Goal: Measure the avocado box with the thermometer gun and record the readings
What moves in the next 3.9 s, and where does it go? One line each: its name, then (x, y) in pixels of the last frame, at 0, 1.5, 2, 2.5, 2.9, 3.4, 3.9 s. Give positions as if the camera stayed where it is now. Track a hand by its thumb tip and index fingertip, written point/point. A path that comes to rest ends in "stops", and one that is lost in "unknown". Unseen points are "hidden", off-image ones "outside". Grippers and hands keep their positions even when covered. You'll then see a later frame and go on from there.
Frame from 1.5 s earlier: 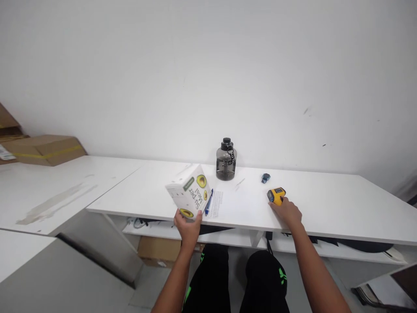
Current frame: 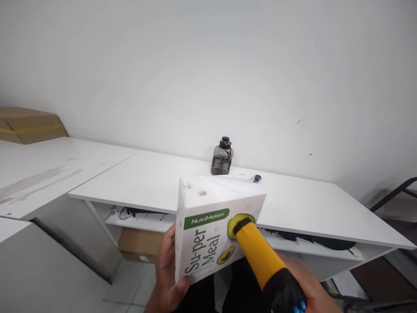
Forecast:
white avocado Super Meal box: (215, 228) (205, 202) (170, 182) (178, 188) (177, 186) (178, 185) (180, 185)
yellow thermometer gun: (268, 268) (268, 240) (263, 202) (263, 192) stops
left hand: (185, 276)/(181, 223) (194, 243)/(181, 211) (183, 201)/(161, 196) (188, 207)/(167, 198) stops
right hand: (266, 308)/(254, 249) (256, 268)/(254, 247) (252, 209)/(255, 210) (254, 196)/(257, 199) (253, 196)/(256, 199) (253, 197)/(256, 199) (258, 196)/(267, 191)

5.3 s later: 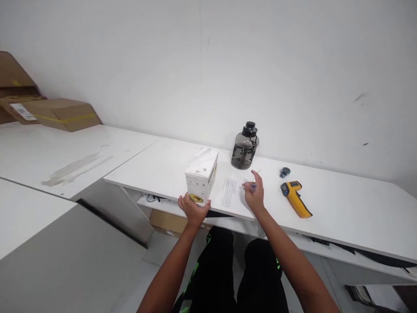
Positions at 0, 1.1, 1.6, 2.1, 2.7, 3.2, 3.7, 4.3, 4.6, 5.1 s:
blue pen: (250, 185) (248, 188) (249, 188) (250, 188) (249, 189) (249, 188) (253, 188) (247, 188) (238, 187) (237, 177)
right hand: (247, 184)/(248, 172) (235, 188)/(237, 195) (235, 188)/(239, 195) (236, 187)/(239, 195) (236, 187)/(240, 194) (236, 187)/(241, 194) (238, 182)/(239, 188) (246, 185)/(243, 173) (245, 182)/(244, 174) (249, 180)/(244, 177)

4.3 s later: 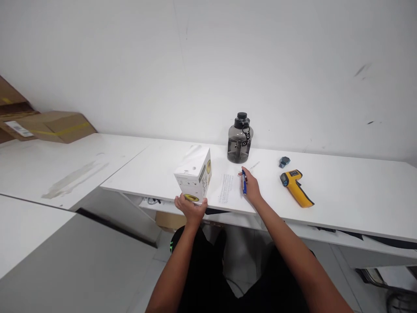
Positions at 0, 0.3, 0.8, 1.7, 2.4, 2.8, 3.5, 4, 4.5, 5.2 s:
white avocado Super Meal box: (194, 174) (194, 174) (195, 174) (197, 174) (197, 170) (196, 169) (199, 192) (230, 255) stops
yellow thermometer gun: (295, 187) (295, 187) (295, 187) (295, 187) (293, 180) (293, 180) (326, 218) (281, 301) (277, 299) (276, 307)
blue pen: (244, 182) (235, 181) (233, 171) (227, 173) stops
left hand: (205, 198)/(184, 192) (204, 198)/(184, 192) (203, 198)/(185, 191) (201, 175)/(190, 165) (202, 174)/(189, 165) (206, 180)/(182, 167) (200, 202)/(186, 196) (220, 276)/(207, 239) (219, 279)/(206, 237) (218, 289)/(204, 242)
right hand: (243, 179)/(241, 167) (243, 176)/(242, 167) (246, 173)/(242, 170) (241, 173)/(236, 175) (285, 185)/(299, 184) (288, 186)/(298, 180) (305, 228)/(305, 214) outside/(271, 286) outside/(264, 293) outside/(266, 300)

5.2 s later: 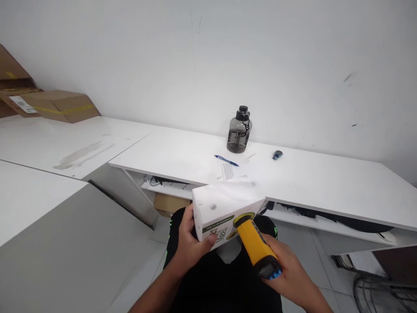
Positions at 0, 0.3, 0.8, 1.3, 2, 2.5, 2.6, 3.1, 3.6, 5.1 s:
white avocado Super Meal box: (225, 214) (214, 207) (182, 154) (188, 152) stops
yellow thermometer gun: (257, 246) (253, 243) (263, 216) (253, 209) (251, 208) (271, 199) (278, 191) (283, 176) (286, 178) (286, 178)
white sheet of paper with notes: (239, 172) (239, 172) (239, 172) (239, 172) (239, 172) (239, 172) (239, 172) (239, 172) (235, 172) (231, 173)
left hand: (215, 233)/(204, 204) (204, 222)/(192, 199) (186, 160)/(169, 155) (196, 169)/(175, 161) (196, 169)/(174, 162) (195, 169)/(174, 162) (195, 169)/(174, 162) (194, 168)/(174, 162) (194, 168)/(173, 162) (224, 153)/(225, 151)
right hand: (260, 262)/(250, 243) (254, 259)/(247, 236) (249, 233)/(260, 211) (238, 226)/(246, 210) (237, 220)/(243, 211) (261, 209)/(272, 198) (270, 202)/(283, 191) (281, 181)/(288, 175) (256, 183)/(253, 178) (242, 158)/(241, 158)

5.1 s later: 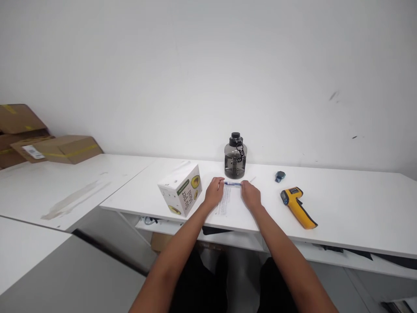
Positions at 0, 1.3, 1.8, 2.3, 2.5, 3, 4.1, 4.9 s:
blue pen: (233, 183) (244, 197) (242, 192) stops
left hand: (221, 183)/(224, 180) (232, 185)/(223, 178) (233, 187)/(225, 179) (233, 188)/(228, 182) (232, 187)/(229, 185) (230, 183)/(229, 187) stops
right hand: (243, 185)/(242, 185) (232, 189)/(233, 196) (231, 190)/(234, 199) (232, 192)/(233, 200) (232, 191)/(234, 199) stops

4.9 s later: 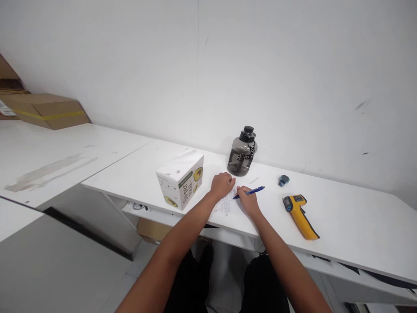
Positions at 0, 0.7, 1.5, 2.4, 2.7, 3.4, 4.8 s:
white avocado Super Meal box: (180, 179) (180, 179) (180, 179) (185, 178) (186, 176) (206, 279) (216, 304)
yellow thermometer gun: (300, 215) (300, 215) (300, 215) (300, 215) (297, 204) (289, 306) outside
blue pen: (250, 192) (252, 199) (250, 189) (244, 204) stops
left hand: (234, 179)/(232, 183) (233, 179)/(231, 183) (229, 182)/(231, 184) (190, 186)/(164, 172) (189, 186)/(169, 174) (186, 289)/(179, 242) outside/(183, 256)
right hand: (238, 186)/(239, 196) (241, 184)/(239, 188) (246, 193)/(249, 176) (282, 196)/(284, 189) (289, 208)/(302, 209) outside unknown

